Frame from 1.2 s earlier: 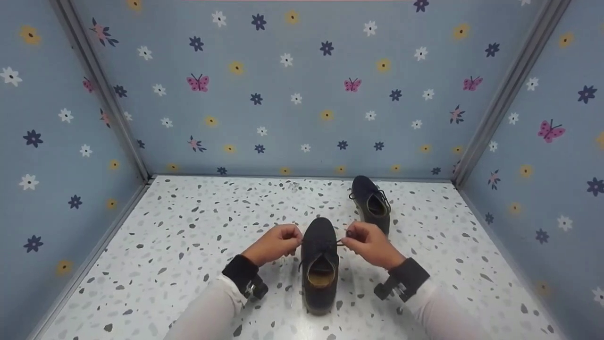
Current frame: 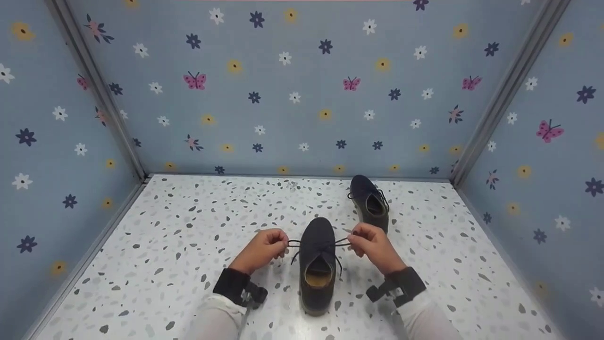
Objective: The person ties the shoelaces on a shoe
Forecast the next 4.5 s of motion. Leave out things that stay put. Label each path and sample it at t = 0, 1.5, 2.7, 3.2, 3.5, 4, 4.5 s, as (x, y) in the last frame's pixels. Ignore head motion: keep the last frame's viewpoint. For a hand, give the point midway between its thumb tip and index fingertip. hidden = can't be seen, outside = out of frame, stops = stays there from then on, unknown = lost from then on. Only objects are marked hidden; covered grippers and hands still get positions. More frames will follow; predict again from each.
left hand: (280, 241) (278, 239) (292, 231) (286, 237) (285, 236) (279, 238) (275, 240)
right hand: (343, 235) (347, 240) (350, 246) (350, 242) (352, 243) (359, 240) (365, 243)

